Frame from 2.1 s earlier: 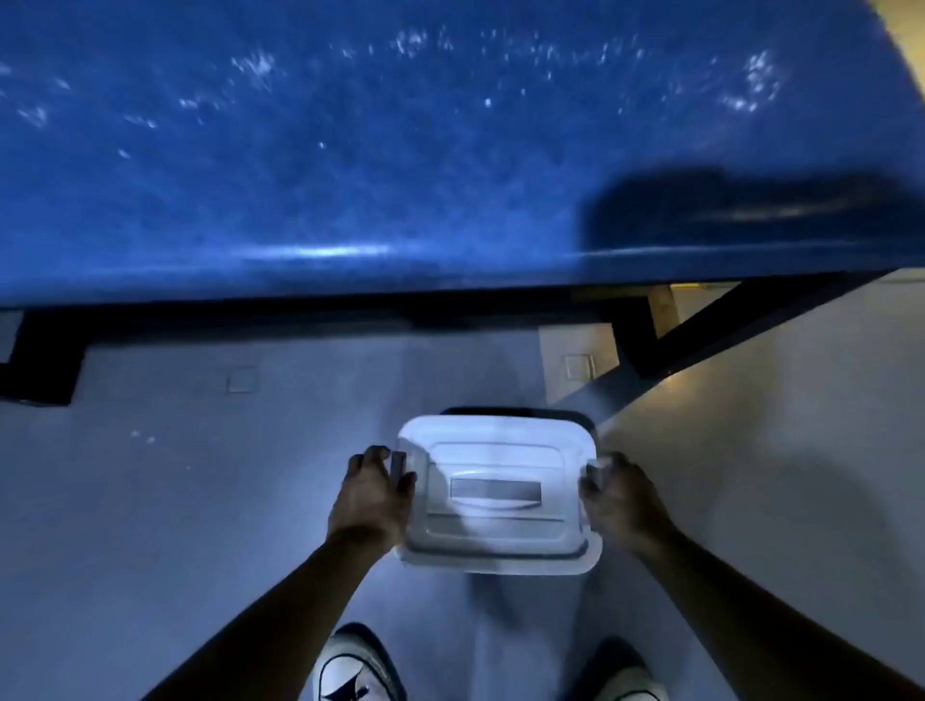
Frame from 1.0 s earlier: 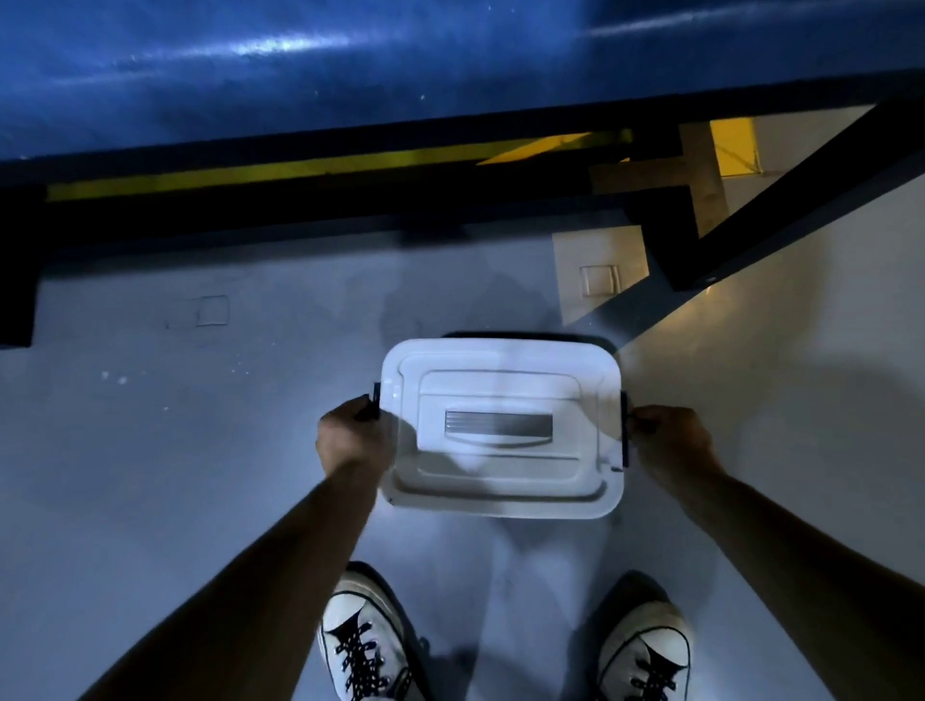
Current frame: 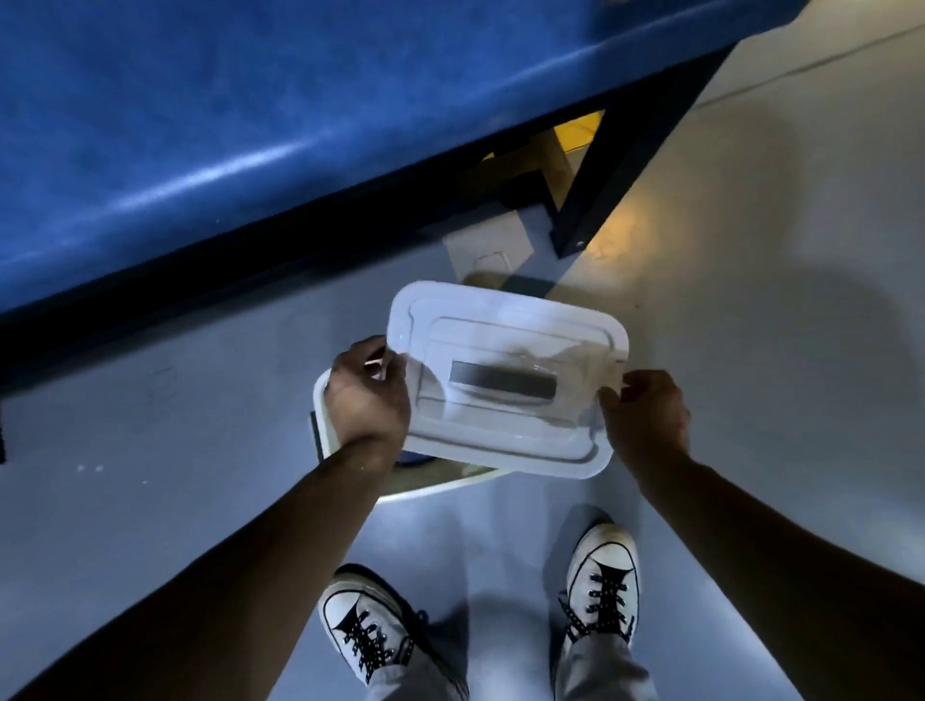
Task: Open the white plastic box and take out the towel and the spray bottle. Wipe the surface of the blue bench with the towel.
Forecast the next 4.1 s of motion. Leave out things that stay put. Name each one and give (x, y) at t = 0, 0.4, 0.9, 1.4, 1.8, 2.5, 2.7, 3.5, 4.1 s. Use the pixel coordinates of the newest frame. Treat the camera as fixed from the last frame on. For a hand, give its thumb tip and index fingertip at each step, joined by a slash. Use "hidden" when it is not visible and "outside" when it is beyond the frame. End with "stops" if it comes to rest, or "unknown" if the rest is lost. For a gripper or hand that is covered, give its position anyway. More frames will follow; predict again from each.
white plastic box lid: (503, 380) (637, 363) (626, 375) stops
purple-blue towel: hidden hidden hidden (421, 414) (397, 411) (415, 410) (420, 404) (480, 509) (476, 525)
green transparent spray bottle: hidden (468, 422) (468, 422) (468, 422) (434, 421) (455, 406) (474, 408) (582, 497) (584, 502)
left hand: (396, 356)/(394, 344) (566, 323)/(570, 295) (578, 342)/(579, 309) (410, 363)/(414, 351) (379, 428)/(382, 404) (415, 428)/(406, 402) (412, 432)/(402, 406) (485, 543)/(464, 517) (565, 420)/(565, 404)
right hand: (606, 388)/(622, 378) (712, 433)/(704, 429) (680, 430)/(678, 427) (526, 398)/(517, 385) (456, 434)/(445, 392) (444, 438)/(459, 382) (453, 440)/(473, 377) (576, 527)/(585, 477) (664, 486)/(667, 472)

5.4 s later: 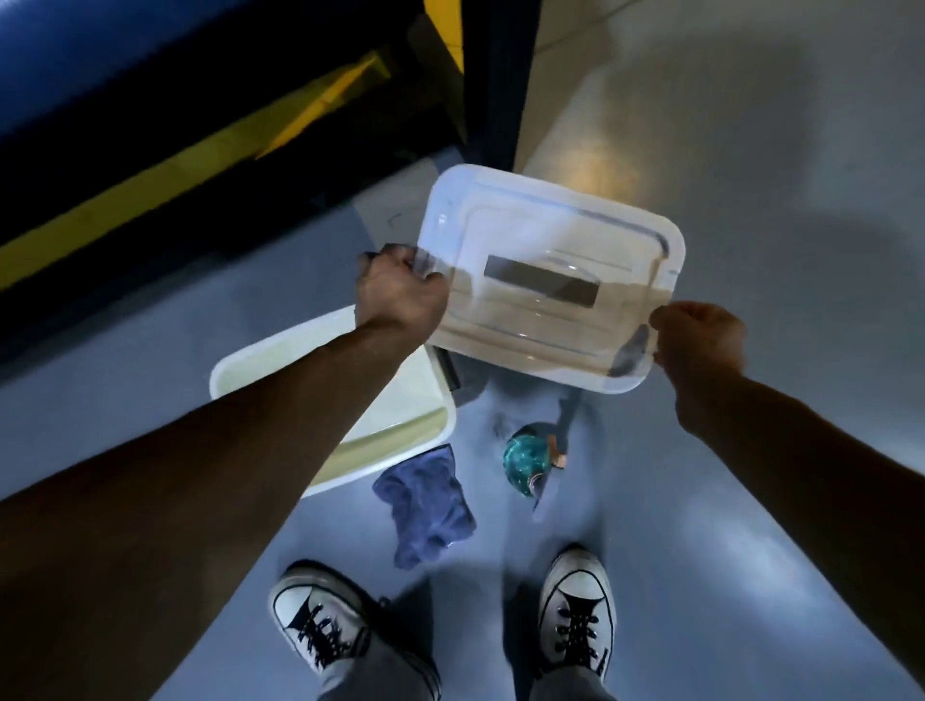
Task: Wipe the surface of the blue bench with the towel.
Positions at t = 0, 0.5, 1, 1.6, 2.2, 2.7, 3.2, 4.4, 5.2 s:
white plastic box lid: (543, 280) (346, 387) (347, 392) (360, 379) stops
purple-blue towel: (425, 504) (425, 504) (425, 504) (421, 499) hidden hidden hidden outside outside
left hand: (432, 274)/(435, 267) (245, 448)/(237, 447) (232, 470)/(234, 471) (210, 527)/(221, 522) unknown
right hand: (658, 326)/(648, 323) (449, 371)/(446, 359) (446, 367)/(440, 357) (405, 548)/(408, 491) unknown

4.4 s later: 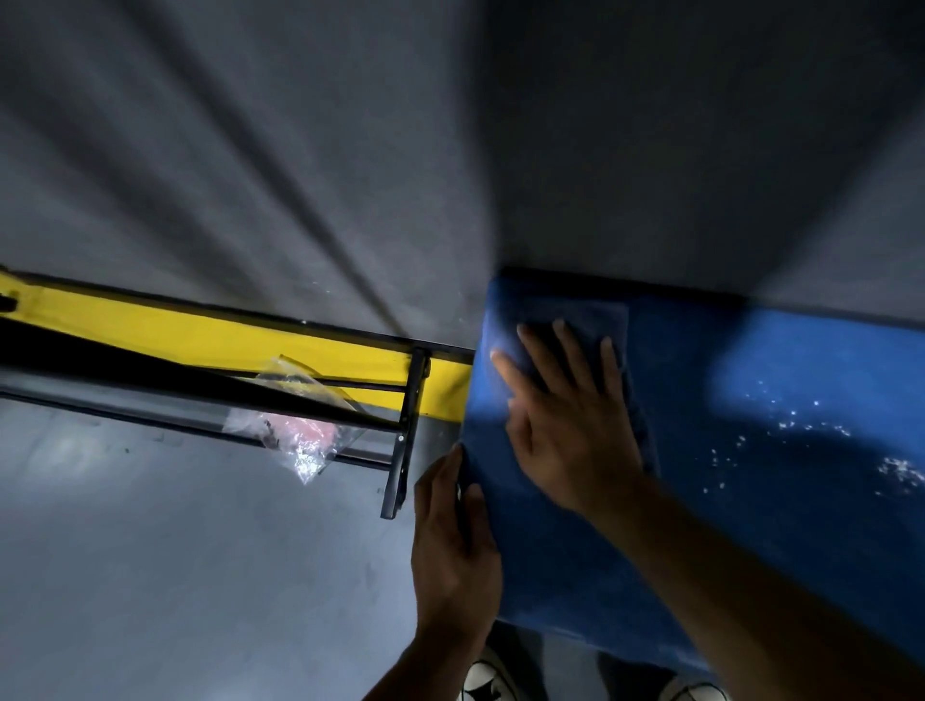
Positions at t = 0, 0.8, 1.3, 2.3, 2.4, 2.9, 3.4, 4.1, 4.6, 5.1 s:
purple-blue towel: (575, 376) (581, 564) (601, 372) (712, 556) (713, 546) (752, 384) (882, 610) (906, 419) outside (877, 410)
left hand: (468, 484)/(464, 445) (463, 490)/(459, 446) (509, 496)/(476, 437) (543, 466)/(517, 417) (585, 451)/(567, 402) (600, 452)/(588, 406) (606, 456)/(592, 410) (683, 516)/(678, 445) (691, 513)/(685, 453) (683, 512)/(686, 446)
right hand: (521, 407)/(509, 358) (553, 670)/(520, 575) (568, 411)/(552, 361) (659, 624)/(650, 539) (656, 600)/(651, 524) (705, 397)/(690, 340) (822, 649)/(810, 566) (848, 444)/(831, 377) outside/(897, 576) (817, 434)/(799, 367)

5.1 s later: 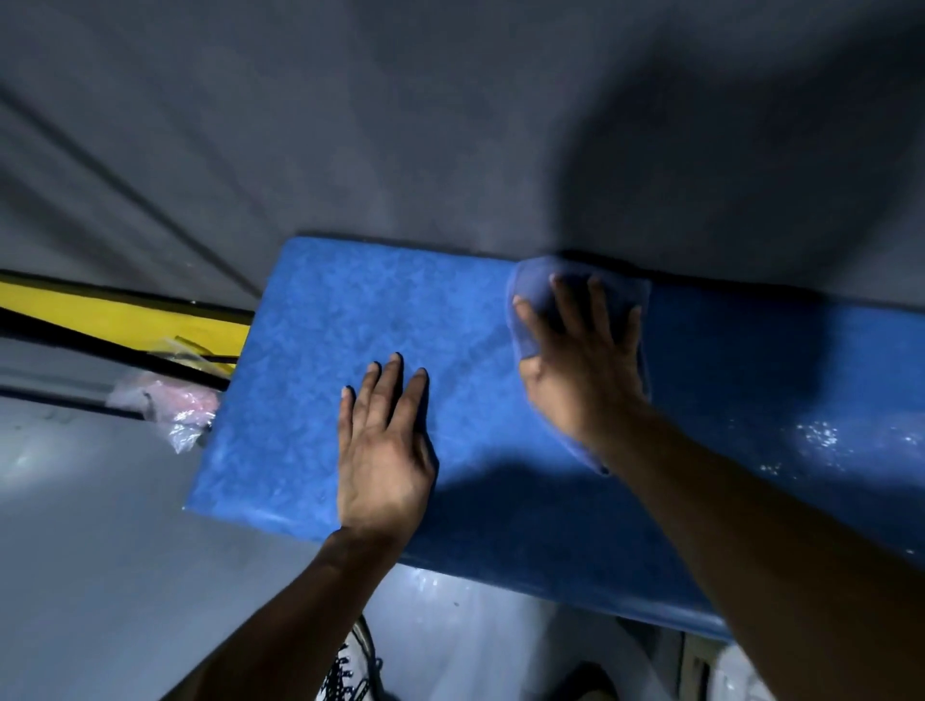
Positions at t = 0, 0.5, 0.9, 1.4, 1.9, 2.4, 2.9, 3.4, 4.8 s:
purple-blue towel: (581, 344) (685, 471) (724, 495) (756, 375) (847, 564) (891, 464) outside outside outside
left hand: (405, 429)/(412, 373) (448, 439)/(450, 383) (577, 455)/(586, 400) (582, 457)/(586, 404) (622, 494)/(643, 432) (733, 543)/(744, 476) (749, 545)/(745, 476) (907, 568)/(883, 487) outside/(900, 485)
right hand: (529, 364)/(523, 309) (629, 506)/(631, 443) (669, 546)/(660, 468) (705, 395)/(701, 333) (777, 604)/(778, 521) (831, 486)/(824, 407) (885, 478)/(851, 407) outside outside

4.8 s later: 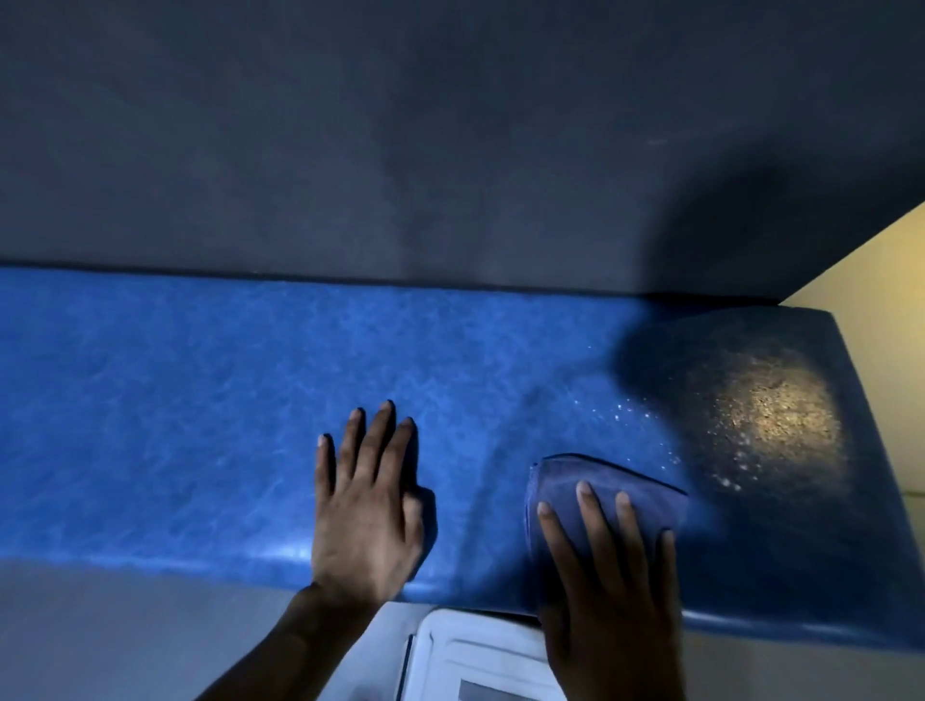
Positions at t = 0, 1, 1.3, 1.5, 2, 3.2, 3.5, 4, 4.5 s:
purple-blue towel: (606, 523) (695, 491) (739, 537) (738, 520) (735, 381) (785, 434) (776, 371) (856, 480) outside
left hand: (409, 492)/(406, 427) (464, 474)/(450, 426) (580, 497)/(563, 442) (599, 496)/(579, 440) (599, 495)/(576, 440) (681, 506)/(674, 450) (682, 503)/(674, 446) (682, 509)/(675, 451) (690, 608)/(693, 546)
right hand: (556, 586)/(558, 514) (649, 541)/(638, 465) (681, 609)/(683, 529) (689, 585)/(678, 501) (692, 382)/(685, 324) (733, 445)/(719, 378) (738, 367)/(727, 320) (835, 465)/(863, 418) outside/(923, 664)

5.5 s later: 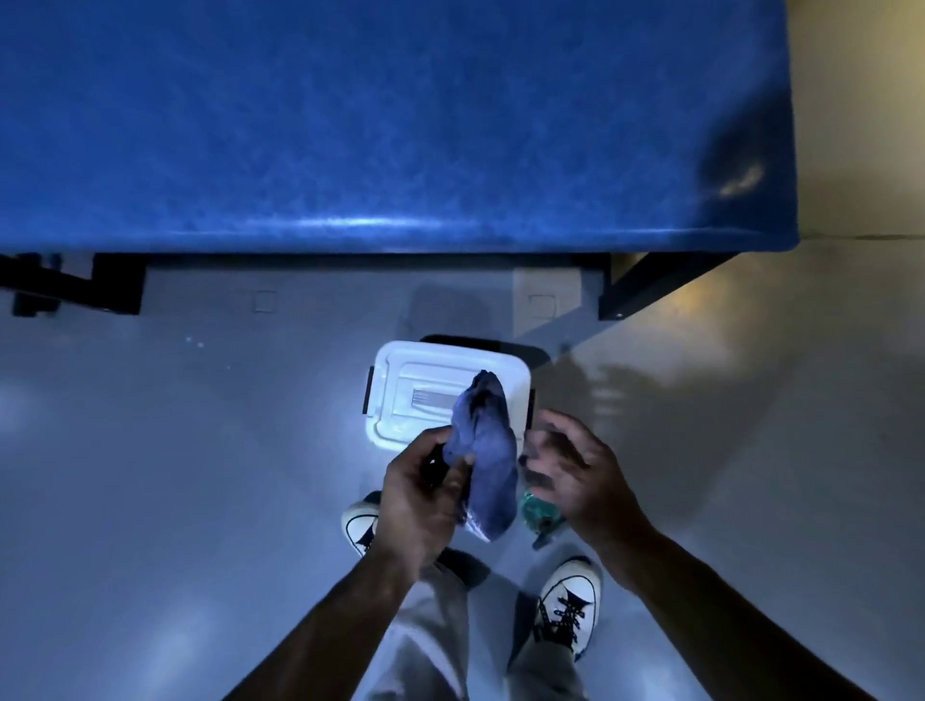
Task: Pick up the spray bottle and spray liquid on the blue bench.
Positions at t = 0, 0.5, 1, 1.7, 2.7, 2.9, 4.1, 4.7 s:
purple-blue towel: (484, 454) (411, 398) (418, 394) stops
green transparent spray bottle: (542, 513) (542, 513) (551, 511) (308, 505) outside outside outside (43, 380)
left hand: (466, 461)/(470, 448) (410, 403)/(406, 394) (416, 429)/(415, 420) unknown
right hand: (531, 435)/(524, 421) (547, 564)/(560, 578) (551, 525)/(552, 539) unknown

